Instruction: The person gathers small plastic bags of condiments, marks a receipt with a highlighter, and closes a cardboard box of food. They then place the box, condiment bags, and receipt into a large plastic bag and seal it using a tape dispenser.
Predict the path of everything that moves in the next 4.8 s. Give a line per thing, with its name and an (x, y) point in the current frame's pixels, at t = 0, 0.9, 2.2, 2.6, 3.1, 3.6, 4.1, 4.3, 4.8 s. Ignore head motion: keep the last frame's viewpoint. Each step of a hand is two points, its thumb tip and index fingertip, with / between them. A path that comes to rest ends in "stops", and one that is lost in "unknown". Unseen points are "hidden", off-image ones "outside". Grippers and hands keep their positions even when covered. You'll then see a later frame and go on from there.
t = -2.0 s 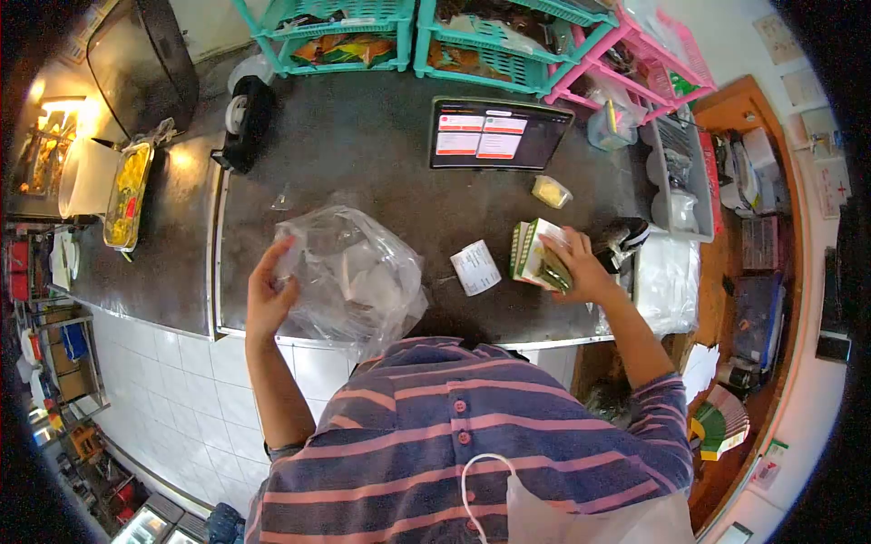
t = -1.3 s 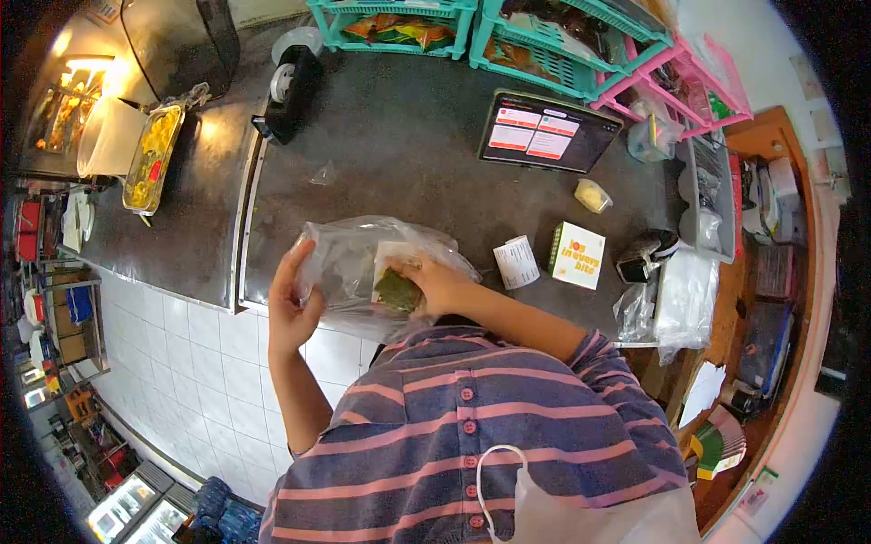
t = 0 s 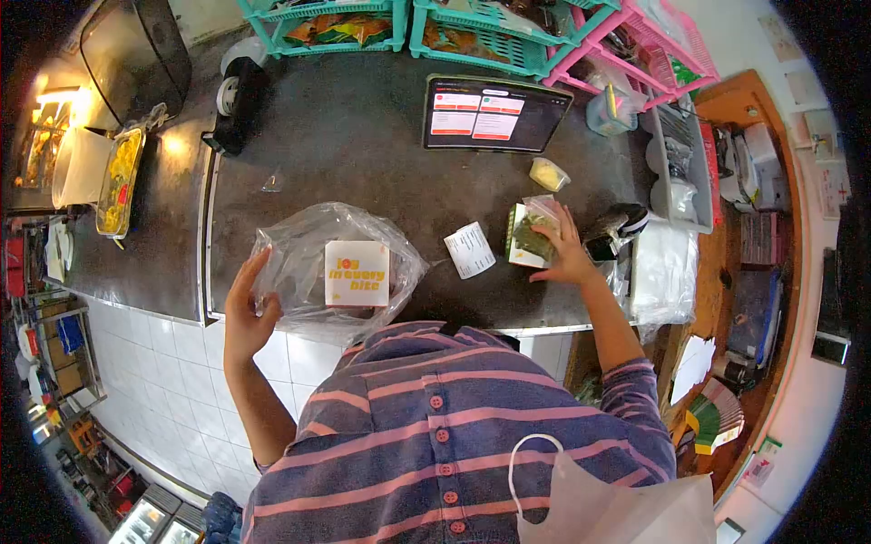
large clear plastic bag: (338, 269) (344, 270) (297, 298) (321, 279) (314, 284) (330, 278) (342, 304) (339, 320) (395, 302)
white cardboard food box: (532, 237) (336, 290) (336, 290) (336, 290) (336, 290) (336, 290) (331, 308) hidden hidden
small bag of green condiment: (535, 231) (319, 277) (319, 277) (304, 270) hidden hidden hidden hidden hidden
small yellow sauce container: (548, 174) (548, 174) (325, 298) (322, 297) (322, 297) (322, 297) (338, 293) hidden hidden
left hand: (270, 303)/(266, 252) (298, 308)/(288, 270) (266, 312)/(272, 297) (264, 288)/(264, 265) (245, 296)/(241, 268) (313, 340)/(281, 266) (277, 363)/(276, 330) (330, 381)/(325, 345) (433, 351)/(435, 314)
right hand: (537, 273)/(537, 228) (441, 225)/(443, 192) (335, 277)/(340, 253) (316, 251)/(318, 225) (285, 289)/(282, 292) (402, 269)/(413, 260) (437, 315)/(446, 282) (378, 357)/(367, 326) (307, 404)/(306, 389)

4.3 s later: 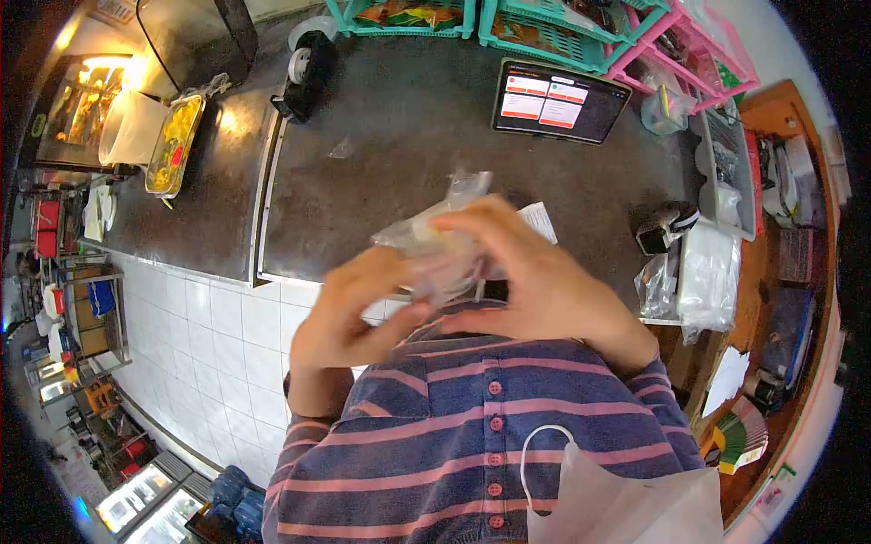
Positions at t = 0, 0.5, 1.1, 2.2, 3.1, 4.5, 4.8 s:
large clear plastic bag: (438, 242) (478, 246) (472, 270) (444, 213) (451, 215) (447, 181) (463, 193)
left hand: (416, 311)/(421, 266) (505, 310)/(508, 275) (513, 289)/(508, 282) (419, 166)/(420, 165) (427, 196)/(426, 174) (412, 188)/(417, 179) (415, 194)/(420, 185)
right hand: (472, 285)/(467, 248) (382, 339)/(383, 323) (450, 216)/(441, 226) (679, 120)/(681, 118) (479, 162)/(476, 157) (439, 203)/(430, 189) (447, 206)/(445, 200)

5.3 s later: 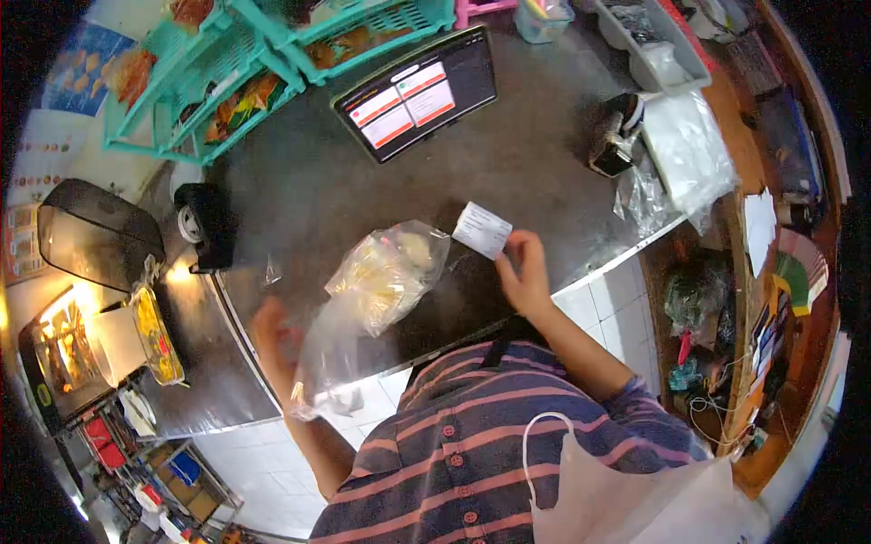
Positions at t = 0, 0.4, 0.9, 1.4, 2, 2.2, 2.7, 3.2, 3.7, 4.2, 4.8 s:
white paper receipt: (482, 230) (546, 182) (569, 204) (597, 188) (624, 198) (629, 196) (645, 193) (644, 200) (640, 210) (636, 237) (615, 247)
black tape dispenser: (616, 135) (616, 135) (616, 135) (606, 106) (628, 129) stops
left hand: (285, 326)/(272, 306) (534, 348)/(524, 269) (594, 199)/(592, 189) (627, 195)/(624, 180) (648, 192)/(647, 181) (650, 172)/(647, 171) (653, 160)/(646, 173) (659, 168)/(655, 172) (652, 172)/(651, 171) (638, 220)/(635, 201) (605, 264)/(597, 240)
right hand: (488, 256)/(504, 237) (603, 232)/(605, 190) (627, 221)/(646, 191) (632, 138)/(629, 135) (658, 216)/(650, 215) (673, 211)/(659, 198) (681, 218)/(667, 203) (668, 231)/(657, 216) (660, 241)/(648, 228) (672, 247)/(657, 231) (651, 259)/(634, 237)

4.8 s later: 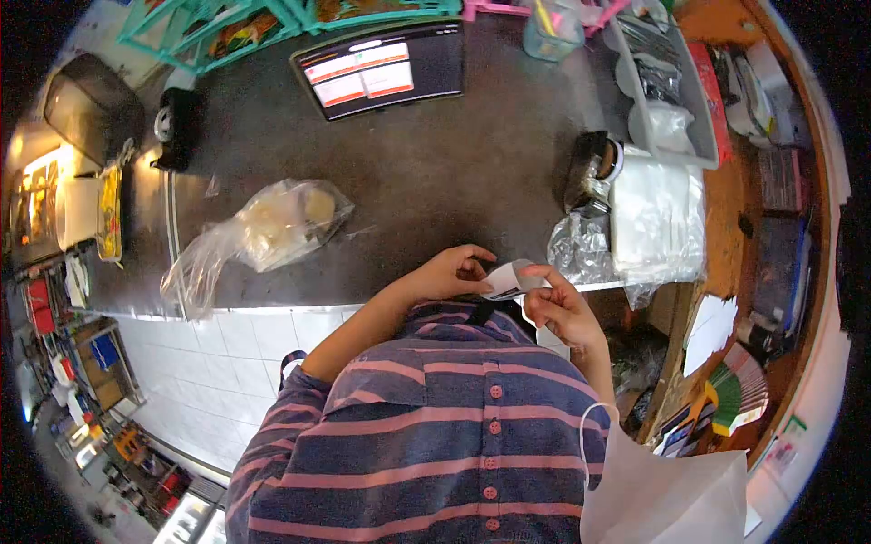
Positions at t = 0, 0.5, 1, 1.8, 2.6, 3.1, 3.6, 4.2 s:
white paper receipt: (510, 279) (303, 300) (240, 263) (240, 291) (257, 261) (279, 254) stops
black tape dispenser: (593, 171) (593, 171) (593, 171) (593, 171) (593, 171) (593, 171) (593, 171) (592, 124)
left hand: (487, 290)/(493, 264) (300, 308)/(301, 295) (233, 273)/(235, 266) (237, 308)/(232, 288) (245, 241)/(243, 234) (248, 244)/(246, 240) (240, 252)/(241, 243) (275, 283)/(279, 281)
right hand: (530, 305)/(522, 275) (352, 303)/(355, 296) (273, 246)/(282, 240) (270, 288)/(275, 285) (286, 218)/(292, 216) (296, 225)/(318, 219) (375, 215)/(389, 198) (585, 173)/(617, 162)

